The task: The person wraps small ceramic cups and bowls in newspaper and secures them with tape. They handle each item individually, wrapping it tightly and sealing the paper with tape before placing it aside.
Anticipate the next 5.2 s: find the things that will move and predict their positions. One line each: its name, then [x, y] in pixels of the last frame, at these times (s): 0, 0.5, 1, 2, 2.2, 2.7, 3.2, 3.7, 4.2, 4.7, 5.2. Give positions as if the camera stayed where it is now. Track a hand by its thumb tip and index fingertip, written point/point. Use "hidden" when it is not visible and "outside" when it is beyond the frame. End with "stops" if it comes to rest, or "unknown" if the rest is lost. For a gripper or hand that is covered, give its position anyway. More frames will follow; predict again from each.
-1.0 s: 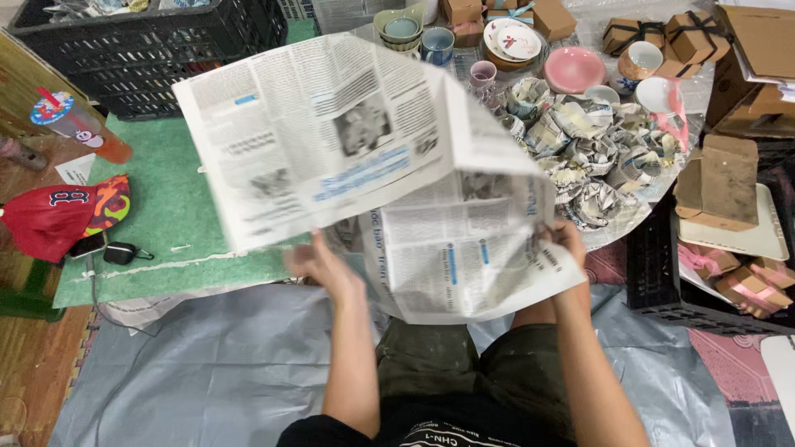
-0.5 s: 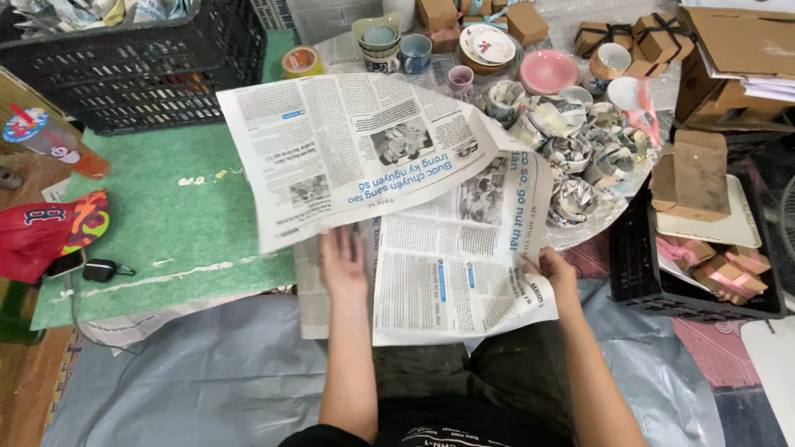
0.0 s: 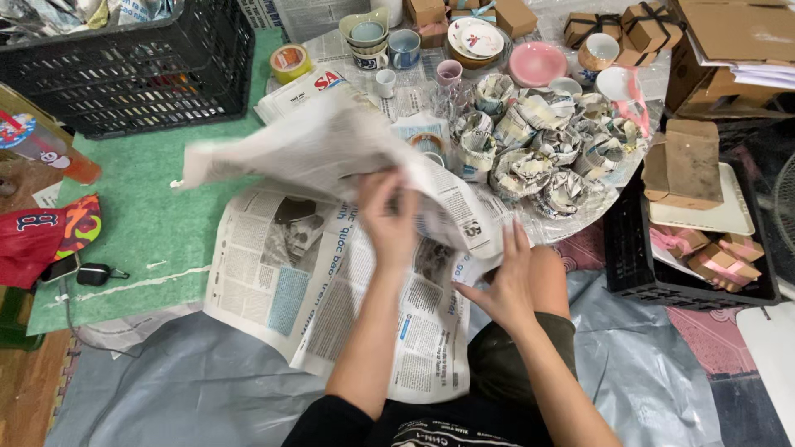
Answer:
large newspaper sheet with blue headlines: [354, 236] [372, 187] [397, 196] [324, 193] [324, 198] [320, 218] [270, 234] [309, 236] [350, 231] [341, 245] [297, 219]
left hand: [411, 188]/[407, 177] [390, 236]/[341, 211] [301, 230]/[301, 222] [403, 274]/[375, 239] [394, 285]/[392, 247] [367, 294]/[387, 283] [375, 278]/[373, 261] [383, 293]/[394, 274] [303, 274]/[260, 304] [276, 284]/[265, 296] [221, 187]/[184, 155]
right hand: [460, 279]/[511, 228] [560, 155]/[552, 157] [584, 177]/[571, 165] [461, 256]/[452, 251] [466, 260]/[457, 262] [502, 232]/[502, 226] [405, 235]/[414, 195] [398, 197]/[398, 170] [491, 215]/[506, 191] [506, 228]/[512, 213] [475, 231]/[486, 195]

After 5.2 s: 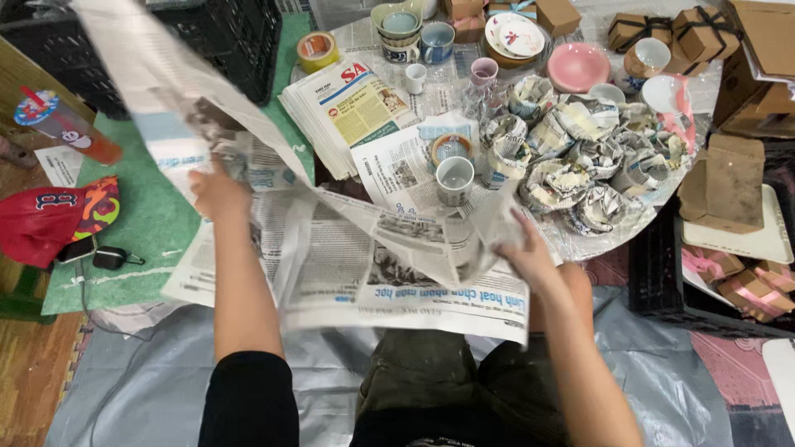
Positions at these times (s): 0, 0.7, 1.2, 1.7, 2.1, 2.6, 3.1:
large newspaper sheet with blue headlines: [317, 223] [346, 239] [349, 226] [339, 237] [337, 243] [325, 240] [325, 246]
white patterned ceramic cup: [455, 181] [455, 181] [455, 181] [455, 181] [455, 181] [456, 175] [519, 194]
left hand: [242, 184]/[209, 149] [355, 214]/[339, 223] [330, 108]/[308, 102] [457, 211]/[446, 163] [441, 233]/[440, 201] [441, 233]/[427, 211] [444, 269]/[434, 262]
right hand: [499, 251]/[513, 214] [488, 295]/[495, 260] [496, 259]/[500, 239] [486, 277]/[479, 281] [457, 287]/[462, 281] [461, 210]/[459, 179] [510, 221]/[522, 213]

